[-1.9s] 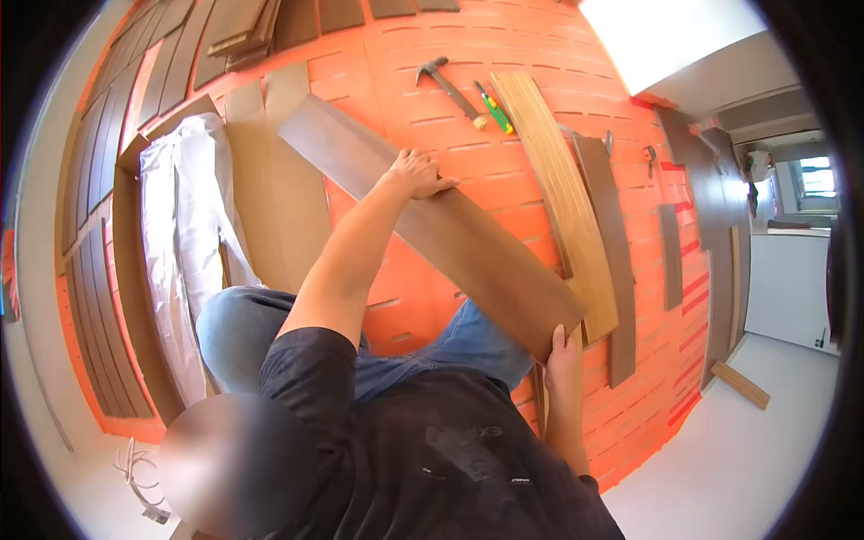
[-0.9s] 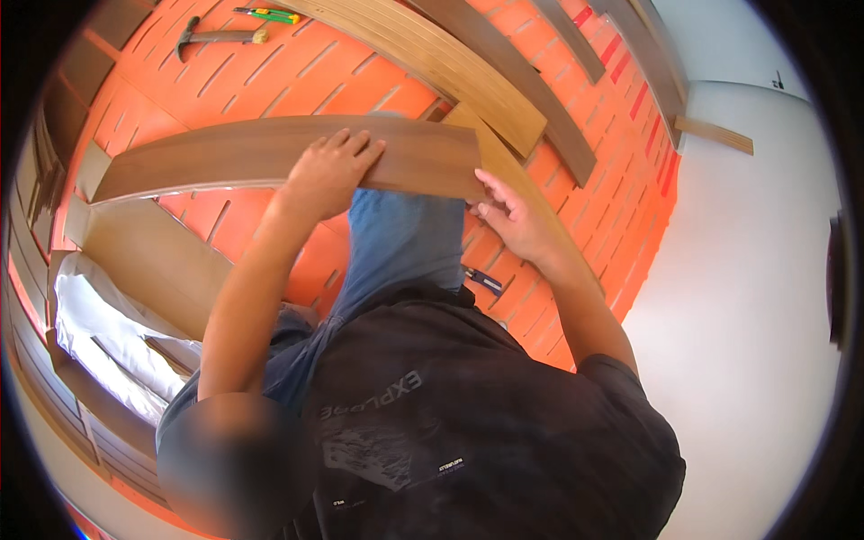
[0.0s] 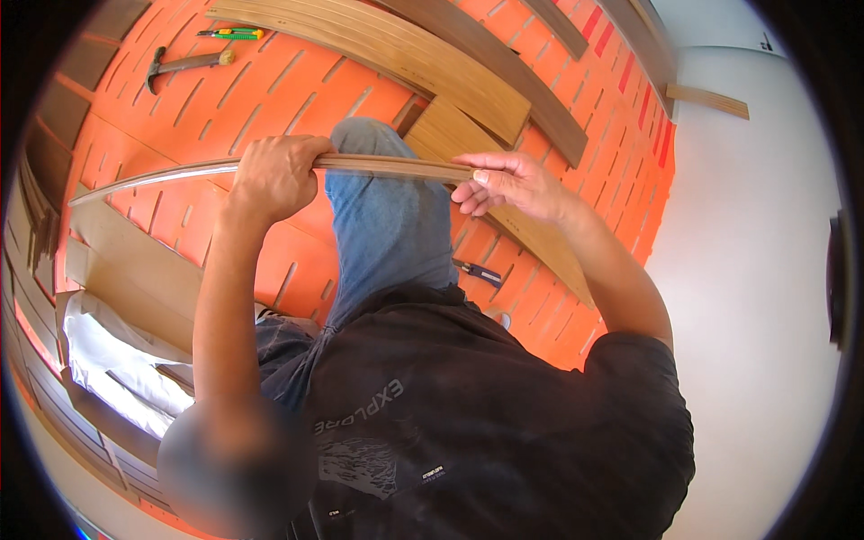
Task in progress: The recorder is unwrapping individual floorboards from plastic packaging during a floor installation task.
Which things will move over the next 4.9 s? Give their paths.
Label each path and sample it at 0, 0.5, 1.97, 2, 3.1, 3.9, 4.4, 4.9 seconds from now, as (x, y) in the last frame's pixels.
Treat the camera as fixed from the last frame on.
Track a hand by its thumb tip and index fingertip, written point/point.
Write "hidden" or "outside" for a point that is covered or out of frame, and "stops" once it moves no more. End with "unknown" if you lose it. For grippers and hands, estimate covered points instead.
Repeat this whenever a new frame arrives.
left hand: (304, 163)/(325, 156) (307, 160)/(324, 157) (309, 155)/(323, 151) (310, 154)/(323, 151) (319, 149)/(324, 145) (313, 148)/(334, 138) (321, 147)/(329, 140) (320, 142)/(331, 135)
right hand: (479, 173)/(452, 161) (475, 170)/(453, 163) (472, 166)/(482, 167) (472, 166)/(483, 167) (478, 156)/(486, 149) (477, 156)/(489, 158) (478, 161)/(488, 153) (467, 155)/(480, 156)

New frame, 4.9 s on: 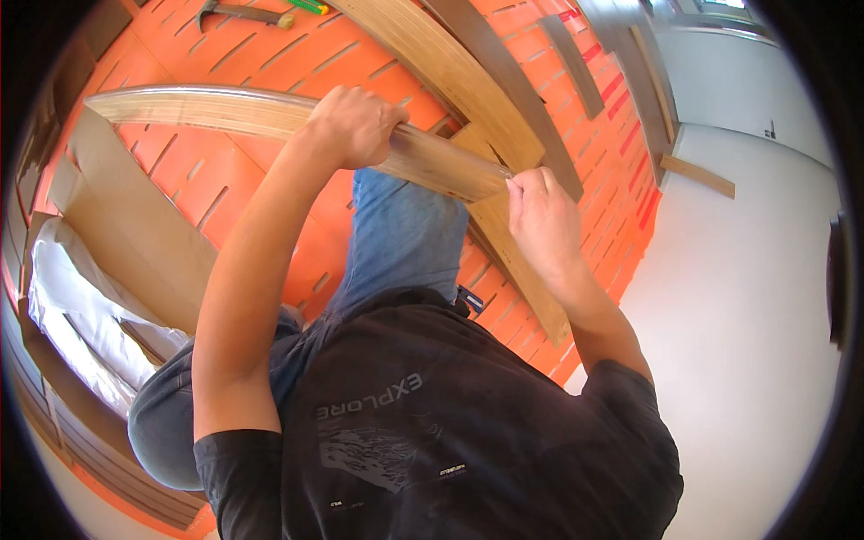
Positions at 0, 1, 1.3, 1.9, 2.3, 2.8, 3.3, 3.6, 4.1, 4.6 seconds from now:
brown wooden floorboard with light underside: (290, 117) (234, 110) (249, 99) (231, 57) (207, 119) (205, 122) (210, 140) (211, 138) (214, 137) (220, 137)
clear plastic film: hidden hidden hidden hidden hidden hidden (363, 91) (366, 85) (359, 89) (326, 99)
left hand: (375, 133)/(385, 129) (359, 95)/(330, 95) (385, 64)/(347, 92) (439, 14)/(410, 40) (300, 53)/(288, 73) (294, 66)/(291, 58) (298, 113)/(294, 112) stops
right hand: (510, 183)/(520, 187) (510, 160)/(524, 168) (531, 161)/(550, 169) (598, 120)/(618, 139) (445, 67)/(466, 72) (380, 64)/(391, 66) (374, 99)/(383, 99) (371, 96)/(385, 90) (363, 98)/(376, 93) (348, 119)/(363, 114)

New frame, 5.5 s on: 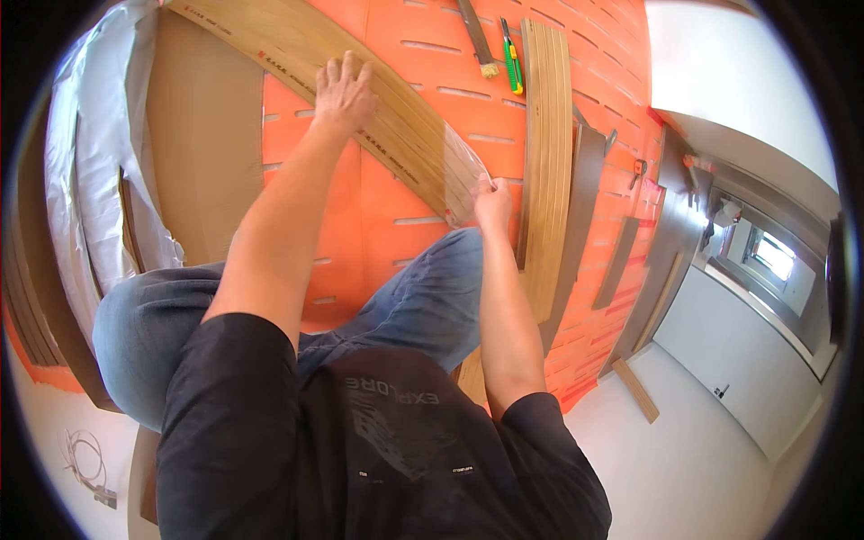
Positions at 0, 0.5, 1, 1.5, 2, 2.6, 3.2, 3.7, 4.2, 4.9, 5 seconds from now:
brown wooden floorboard with light underside: (344, 78) (350, 81) (348, 86) (341, 79) (342, 74) (329, 72) (332, 85) (325, 76) (317, 76) (317, 63) (315, 58)
clear plastic film: (462, 173) (469, 173) (460, 167) (405, 158) (402, 166) (425, 163) (412, 162) (415, 160) (352, 124) (244, 99) (236, 92)
left hand: (370, 97)/(371, 69) (387, 120)/(385, 84) (403, 124)/(392, 87) (392, 117)/(387, 84) (391, 110)/(388, 88) (421, 156)/(420, 142) (294, 10)/(296, 2) (287, 40)/(292, 6) (289, 42)/(289, 8) (286, 28)/(296, 3) (282, 21)/outside
right hand: (483, 172)/(482, 186) (480, 179)/(472, 195) (460, 179)/(457, 192) (395, 204)/(395, 227) (397, 231)/(401, 238) (490, 177)/(507, 184) (417, 151)/(428, 154) (416, 149)/(422, 160) (334, 147)/(346, 150) (224, 183)/(236, 166) (221, 167)/(232, 148)

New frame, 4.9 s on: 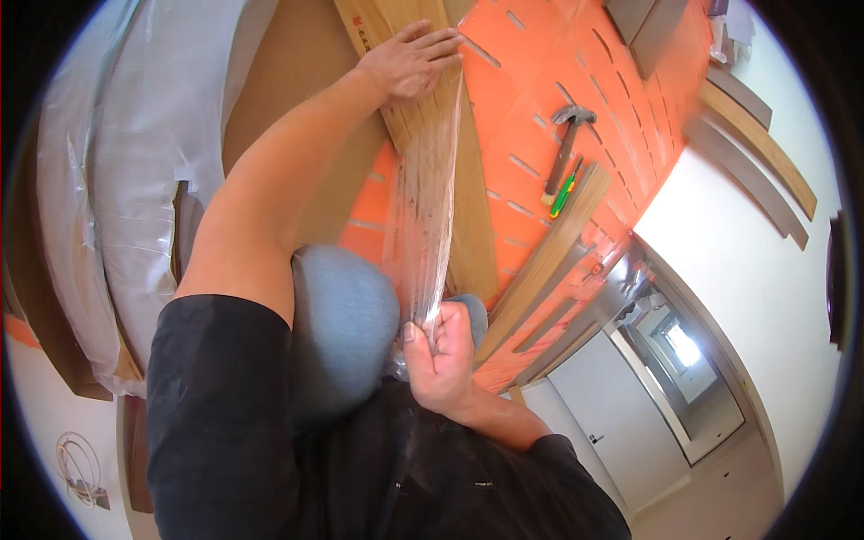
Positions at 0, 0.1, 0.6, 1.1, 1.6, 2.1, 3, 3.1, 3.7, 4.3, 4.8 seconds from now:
clear plastic film: (424, 229) (424, 224) (483, 185) (433, 168) (425, 159) (426, 154) (419, 121) (415, 110) (358, 70) outside (542, 159)
left hand: (433, 76)/(456, 51) (435, 68)/(459, 48) (451, 195)/(455, 191) (387, 180)/(410, 159) (308, 29)/(302, 0) (311, 48)/(308, 17) (316, 49)/(317, 12) (316, 52)/(318, 16) (318, 53)/(314, 22) (319, 53)/(313, 27) (314, 33)/(304, 8)
right hand: (406, 327)/(421, 319) (408, 315)/(424, 305) (575, 165)/(543, 167) (426, 133)/(413, 154) (395, 119)/(415, 147) (409, 137)/(411, 162) (418, 42)/(418, 85) (416, 28)/(413, 76) (367, 4)/(386, 79) (518, 143)/(541, 142) (514, 230)/(507, 244)

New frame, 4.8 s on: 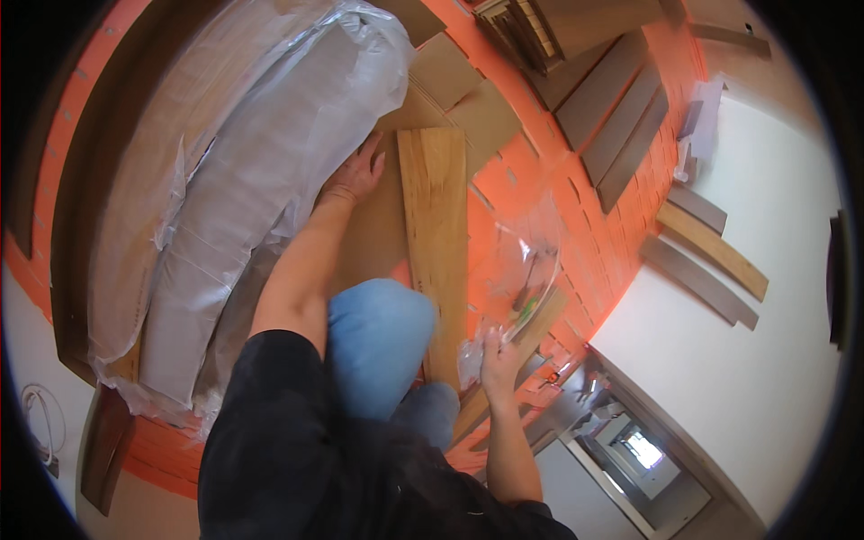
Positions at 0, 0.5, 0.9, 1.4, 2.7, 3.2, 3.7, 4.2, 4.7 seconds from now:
clear plastic film: (516, 283) (466, 334) (460, 336) (458, 333) (454, 329) (453, 331) (425, 357) (418, 361) (279, 268)
left hand: (378, 155)/(376, 130) (403, 124)/(400, 120) (399, 119)/(395, 118) (399, 120)/(391, 117) (402, 122)/(396, 119) (410, 196)/(405, 194) (420, 356)/(418, 355) (411, 365)/(424, 347) (306, 259)/(305, 243)
right hand: (490, 332)/(483, 342) (441, 379)/(434, 386) (432, 377)/(426, 387) (422, 379)/(415, 385) (415, 379)/(410, 386) (412, 380)/(410, 382) (411, 381)/(415, 363) (424, 363)/(418, 350) (474, 395)/(469, 384)

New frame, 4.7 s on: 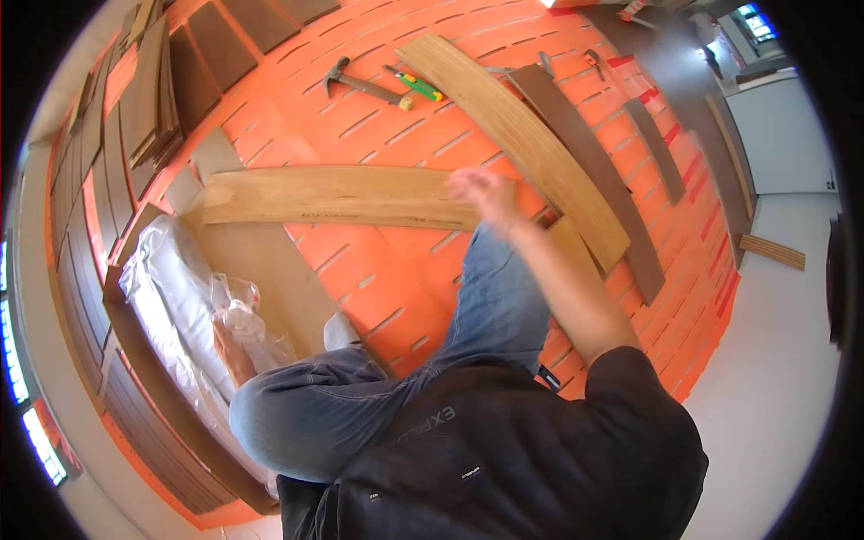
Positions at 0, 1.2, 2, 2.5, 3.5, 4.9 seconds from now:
brown wooden floorboard with light underside: (344, 196) (350, 141) (351, 248) (325, 215) (354, 248) (570, 215)
clear plastic film: (243, 317) (366, 477) hidden hidden hidden hidden
left hand: (238, 298)/(242, 293) (342, 463)/(341, 460) (264, 246)/(276, 245) (247, 276)/(246, 245) (269, 265)/(286, 246) (322, 282)/(329, 269)
right hand: (458, 177)/(449, 180) (506, 117)/(505, 115) (492, 354)/(513, 347) (553, 242)/(558, 218) (541, 260)/(542, 245) (646, 306)/(659, 291)

